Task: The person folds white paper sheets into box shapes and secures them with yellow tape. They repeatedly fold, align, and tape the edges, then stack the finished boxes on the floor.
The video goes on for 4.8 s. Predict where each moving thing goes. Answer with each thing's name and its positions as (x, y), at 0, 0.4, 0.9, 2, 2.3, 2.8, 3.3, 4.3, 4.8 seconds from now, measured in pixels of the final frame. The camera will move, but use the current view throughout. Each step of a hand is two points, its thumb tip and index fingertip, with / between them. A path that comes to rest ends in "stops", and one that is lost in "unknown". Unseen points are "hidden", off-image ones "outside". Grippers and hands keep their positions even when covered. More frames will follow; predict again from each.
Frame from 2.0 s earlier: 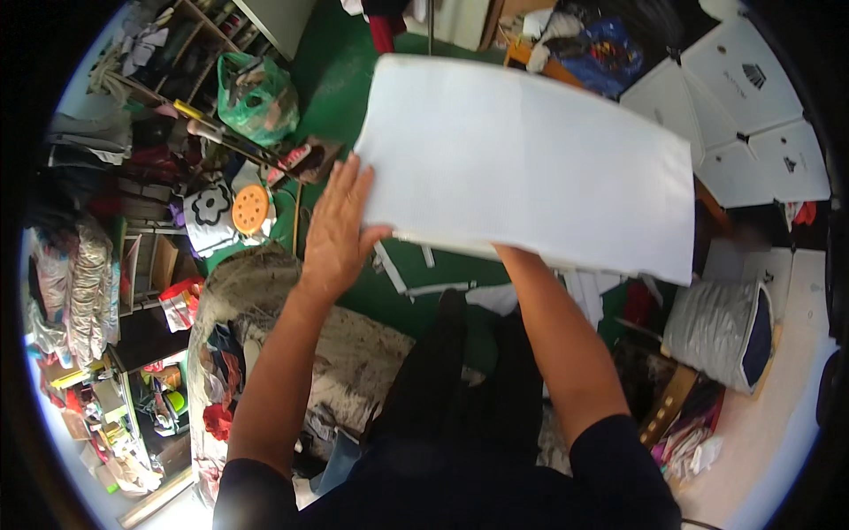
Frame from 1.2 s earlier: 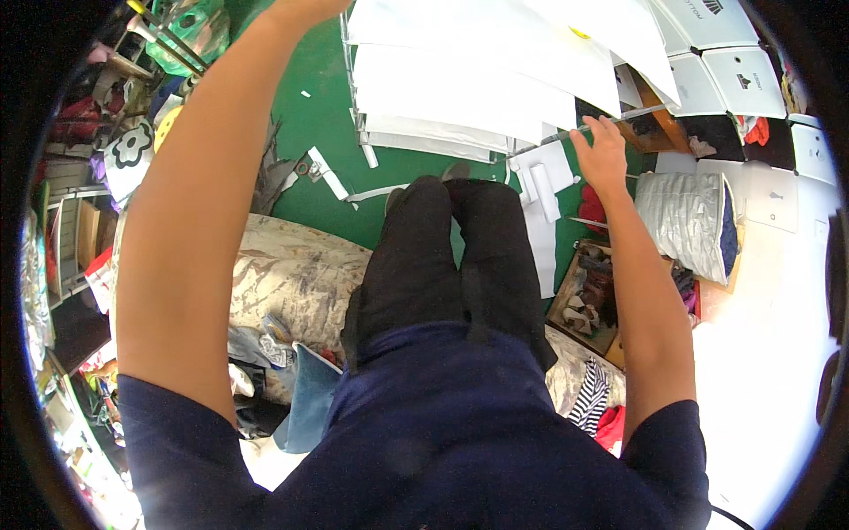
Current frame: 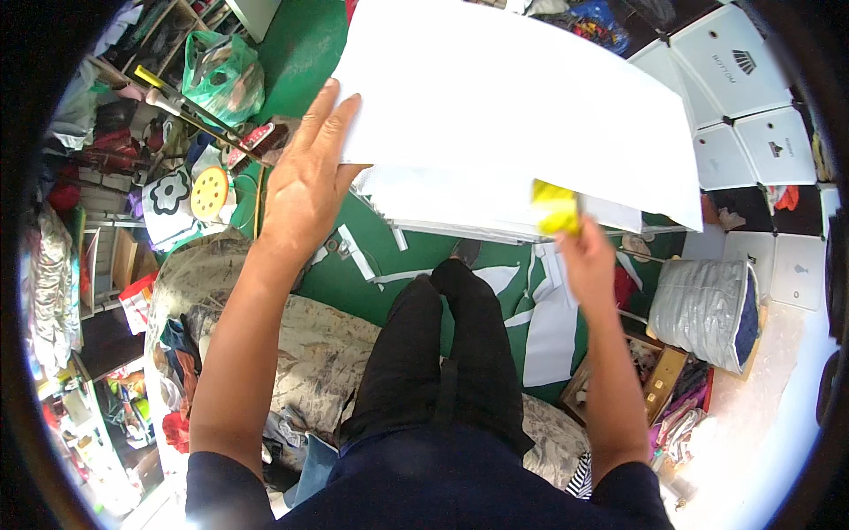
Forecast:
yellow tape roll: (556, 208) (449, 374) (362, 479) (362, 485) (368, 482) (368, 486) (369, 476) (374, 478) (377, 481)
left hand: (363, 162)/(358, 100) (356, 308)/(331, 241) (371, 456)/(350, 382) (321, 422)/(388, 396) (321, 419)/(398, 392) (325, 420)/(401, 399) (326, 408)/(398, 390) (391, 442)/(371, 373) (386, 440)/(384, 374)
right hand: (560, 234)/(564, 219) (477, 381)/(472, 356) (422, 448)/(413, 431) (418, 458)/(404, 445) (424, 453)/(410, 441) (421, 458)/(408, 444) (414, 454)/(408, 445) (421, 455)/(420, 452) (425, 458)/(428, 457)

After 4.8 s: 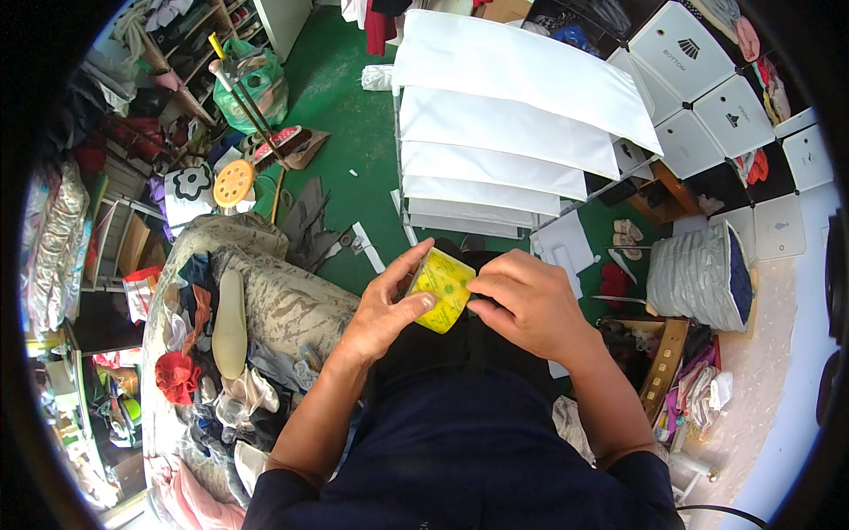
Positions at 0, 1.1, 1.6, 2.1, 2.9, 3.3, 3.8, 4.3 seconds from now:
yellow tape roll: (440, 289) (442, 287) (432, 280) (434, 285) (434, 282) (433, 279) (428, 274) (422, 271)
left hand: (434, 300)/(430, 245) (444, 315)/(439, 279) (449, 312)/(432, 286) (453, 315)/(429, 291) (455, 311)/(427, 290) (454, 309)/(424, 287) (450, 301)/(418, 283) (441, 294)/(418, 279)
right hand: (477, 303)/(482, 292) (464, 327)/(474, 320) (453, 304)/(472, 302) (458, 307)/(476, 305) (461, 297)/(479, 298) (463, 295)/(477, 295) (464, 294)/(474, 288) (464, 295)/(472, 289)

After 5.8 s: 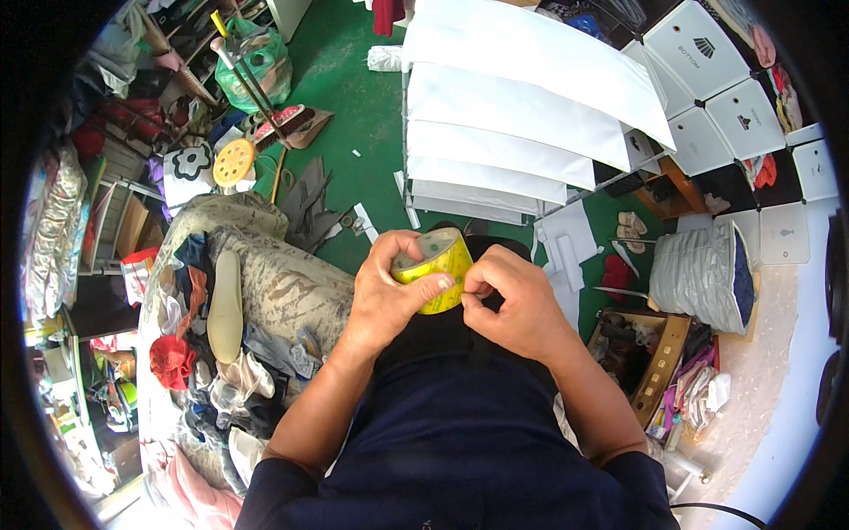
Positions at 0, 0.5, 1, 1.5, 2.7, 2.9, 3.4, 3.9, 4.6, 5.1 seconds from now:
yellow tape roll: (432, 270) (438, 266) (439, 267) (449, 257) (446, 246) (446, 245) (440, 253) (441, 253) (444, 260) (445, 262)
left hand: (447, 280)/(419, 260) (426, 265)/(418, 242) (421, 260)/(416, 225) (440, 296)/(427, 212) (447, 295)/(416, 197) (452, 299)/(422, 201) (450, 312)/(419, 210) (444, 305)/(434, 219) (447, 305)/(441, 223) unknown
right hand: (469, 300)/(480, 289) (467, 304)/(475, 288) (455, 306)/(464, 298) (448, 307)/(463, 301) (459, 289)/(478, 289) (460, 289)/(478, 290) (439, 317)/(449, 306) (456, 305)/(444, 294) (460, 311)/(451, 297) (458, 310)/(452, 298)

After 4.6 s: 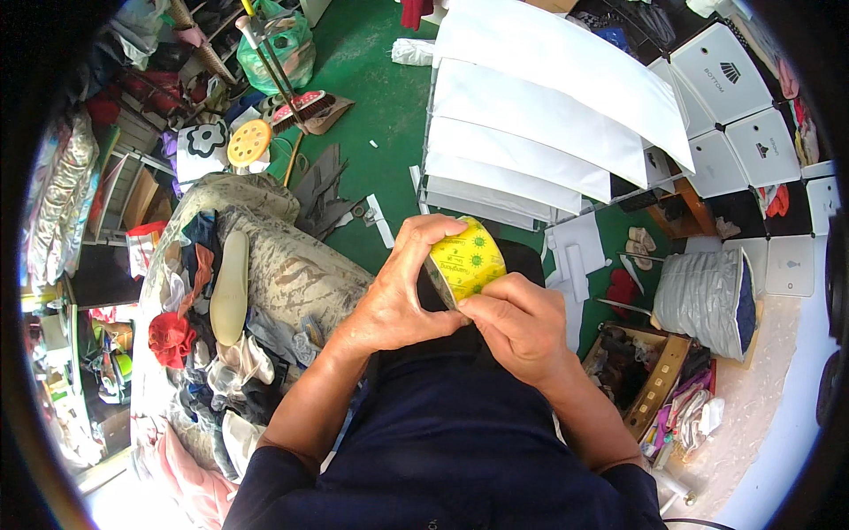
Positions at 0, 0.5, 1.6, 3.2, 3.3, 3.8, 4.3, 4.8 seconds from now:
yellow tape roll: (463, 262) (464, 264) (470, 265) (476, 277) (474, 275) (476, 284) (478, 290) (473, 290)
right hand: (474, 315)/(468, 300) (473, 313)/(468, 302) (483, 310)/(478, 300) (504, 315)/(518, 310) (505, 314)/(517, 308) (504, 308)/(502, 292) (508, 319)/(515, 311) (498, 311)/(505, 296)

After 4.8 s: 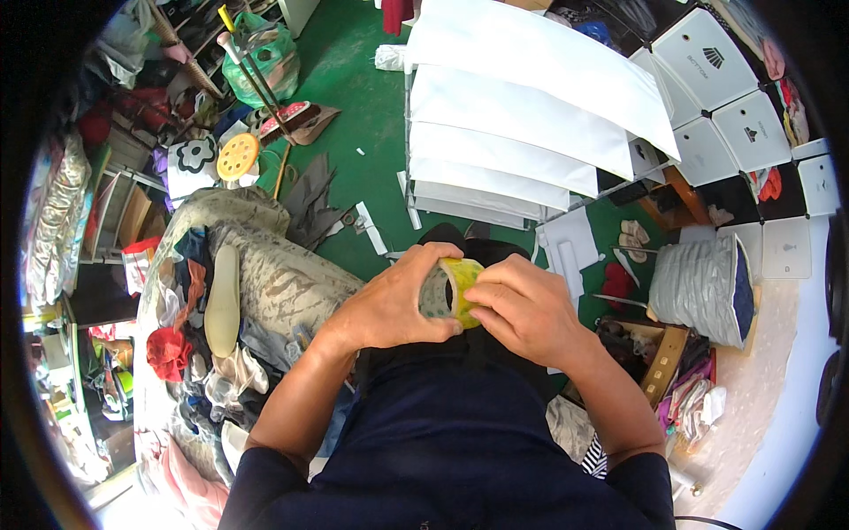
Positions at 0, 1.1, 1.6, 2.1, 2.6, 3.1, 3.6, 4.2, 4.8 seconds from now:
yellow tape roll: (452, 293) (480, 297) (474, 306) (475, 304) (459, 291) (388, 200) (359, 102) (384, 92) outside
strip of clear tape: hidden hidden hidden hidden (504, 273) (568, 196) (582, 139) (574, 133) (744, 139)
left hand: (455, 326)/(457, 255) (469, 308)/(486, 277) (477, 296)/(489, 277) (479, 312)/(488, 275) (456, 307)/(464, 252) (400, 204)/(402, 172) (382, 90)/(385, 86) (414, 82)/(405, 87) outside
right hand: (478, 312)/(483, 297) (507, 301)/(516, 294) (505, 292)/(502, 269) (504, 282)/(504, 276) (536, 259)/(537, 259) (694, 189)/(688, 193) (688, 184)/(686, 189) (673, 182)/(671, 187) unknown

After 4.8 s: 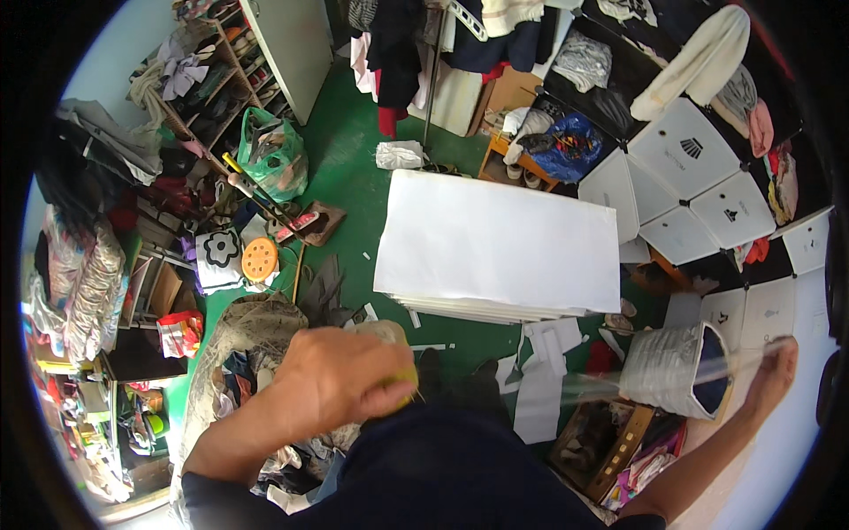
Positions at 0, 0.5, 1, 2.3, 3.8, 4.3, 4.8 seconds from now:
yellow tape roll: (385, 364) (342, 420) (332, 455) (298, 425) stops
strip of clear tape: (597, 384) hidden hidden hidden (517, 315) (506, 317) (502, 314)
left hand: (407, 387)/(402, 371) outside (305, 526)/outside (329, 389)/(314, 384) (375, 290)/(379, 300) stops

